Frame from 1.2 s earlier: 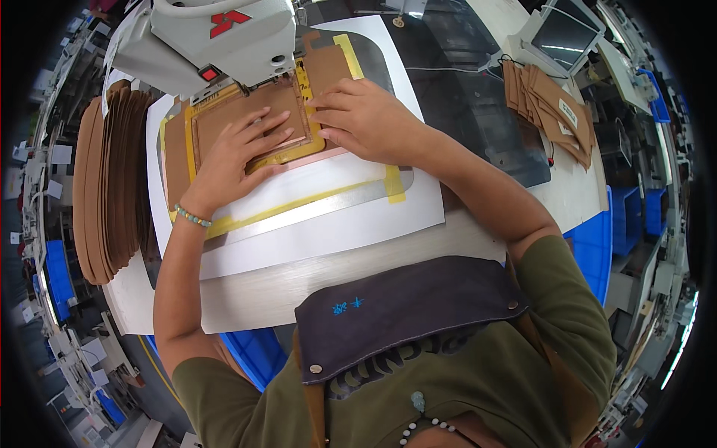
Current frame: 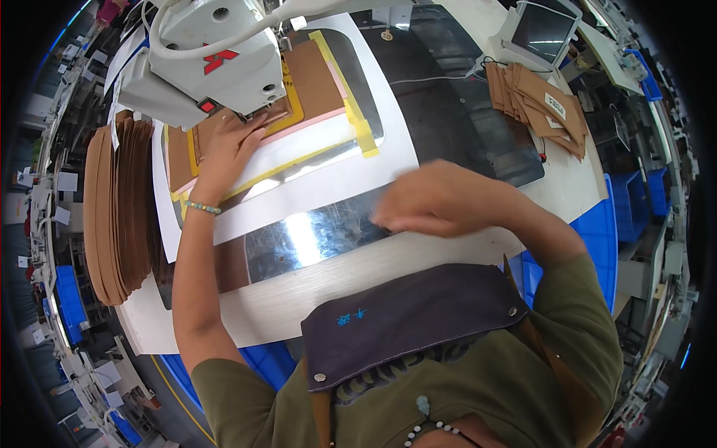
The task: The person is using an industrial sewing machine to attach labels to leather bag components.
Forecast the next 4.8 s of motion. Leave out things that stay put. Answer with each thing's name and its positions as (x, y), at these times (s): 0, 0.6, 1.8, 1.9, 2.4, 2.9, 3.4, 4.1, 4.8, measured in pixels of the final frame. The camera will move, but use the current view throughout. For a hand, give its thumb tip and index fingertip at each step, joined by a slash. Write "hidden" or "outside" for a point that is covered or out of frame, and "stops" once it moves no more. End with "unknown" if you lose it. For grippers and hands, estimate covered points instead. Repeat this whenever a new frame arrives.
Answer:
brown leather panel with white label: (244, 110) (245, 114) (328, 75) (327, 75) (324, 82) (218, 153) (221, 346) (228, 363) (236, 383)
small translucent white strip: hidden hidden hidden hidden hidden (352, 105) (365, 124) (366, 119) (384, 90)
left hand: (262, 137)/(263, 119) (178, 150)/(174, 140) (232, 100)/(228, 99) (228, 101)/(224, 97) (245, 104)/(227, 93) (167, 177)/(166, 177) (222, 402)/(224, 398) (234, 365)/(218, 367) (245, 365)/(244, 368)
right hand: (397, 228)/(385, 222) (496, 335)/(493, 329) (625, 409)/(602, 422) (628, 400)/(604, 414) (361, 136)/(360, 121) (376, 111)/(376, 109) (379, 119)/(373, 111) (381, 114)/(378, 111) (403, 86)/(397, 85)

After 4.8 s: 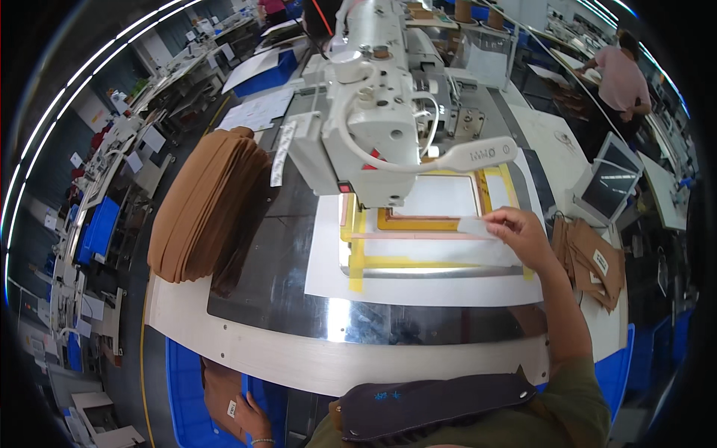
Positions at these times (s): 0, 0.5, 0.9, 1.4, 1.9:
small translucent white strip: (473, 225) (430, 189) (412, 204) (404, 208) (458, 205)
left hand: (245, 392)/(242, 394) (306, 285)/(309, 265) (384, 265)/(383, 231) (389, 257)/(382, 217) (388, 250)/(380, 215)
right hand: (488, 227)/(483, 224) (446, 193)/(444, 190) (414, 213)/(413, 207) (405, 214)/(412, 210) (464, 201)/(464, 199)

